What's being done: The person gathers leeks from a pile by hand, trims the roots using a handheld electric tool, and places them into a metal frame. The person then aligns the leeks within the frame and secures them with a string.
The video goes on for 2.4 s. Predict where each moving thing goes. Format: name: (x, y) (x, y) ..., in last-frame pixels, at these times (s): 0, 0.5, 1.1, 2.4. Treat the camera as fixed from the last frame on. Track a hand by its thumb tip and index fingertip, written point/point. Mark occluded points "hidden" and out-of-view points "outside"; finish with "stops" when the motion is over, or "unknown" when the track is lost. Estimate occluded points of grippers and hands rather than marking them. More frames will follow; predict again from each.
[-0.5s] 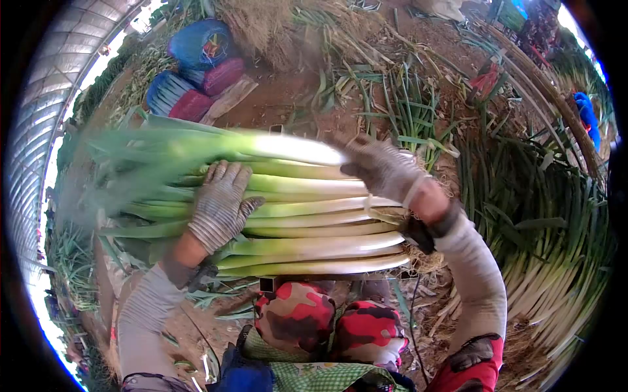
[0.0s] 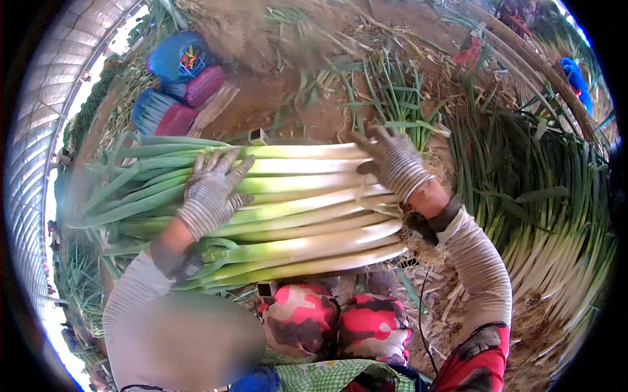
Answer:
white-stalked leek with green leaves: hidden hidden (475, 227) (230, 117)
left hand: (250, 198)/(250, 158) (249, 194)/(252, 154) (241, 190)/(241, 150) (312, 255)/(319, 213)
right hand: (366, 162)/(357, 134) (373, 196)/(366, 180) (445, 284)/(446, 279) (373, 199)/(339, 157)

